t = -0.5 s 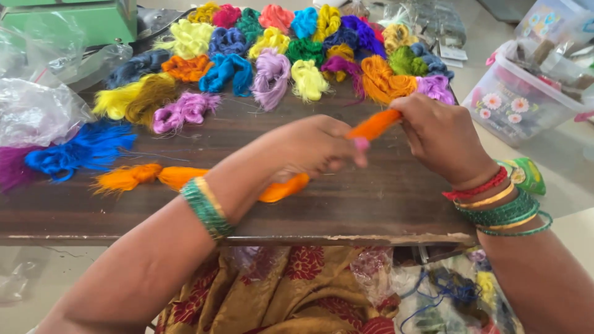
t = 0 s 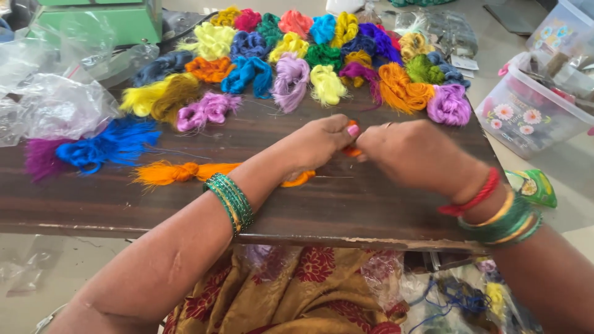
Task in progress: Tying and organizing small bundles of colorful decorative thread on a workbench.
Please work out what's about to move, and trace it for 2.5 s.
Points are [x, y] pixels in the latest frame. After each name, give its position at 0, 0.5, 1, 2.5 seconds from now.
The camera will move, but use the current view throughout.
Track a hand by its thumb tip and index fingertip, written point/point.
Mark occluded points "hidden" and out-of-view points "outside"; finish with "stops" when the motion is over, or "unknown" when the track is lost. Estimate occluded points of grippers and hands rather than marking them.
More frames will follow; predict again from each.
long orange thread skein: [299, 177] [303, 174] [304, 168] [295, 166]
left hand: [356, 125]/[358, 137] [350, 123]/[353, 137] [333, 105]/[334, 111] [332, 120]/[309, 87]
right hand: [365, 156]/[366, 148] [351, 109]/[347, 105] [350, 110]/[343, 109] [346, 126]/[342, 110]

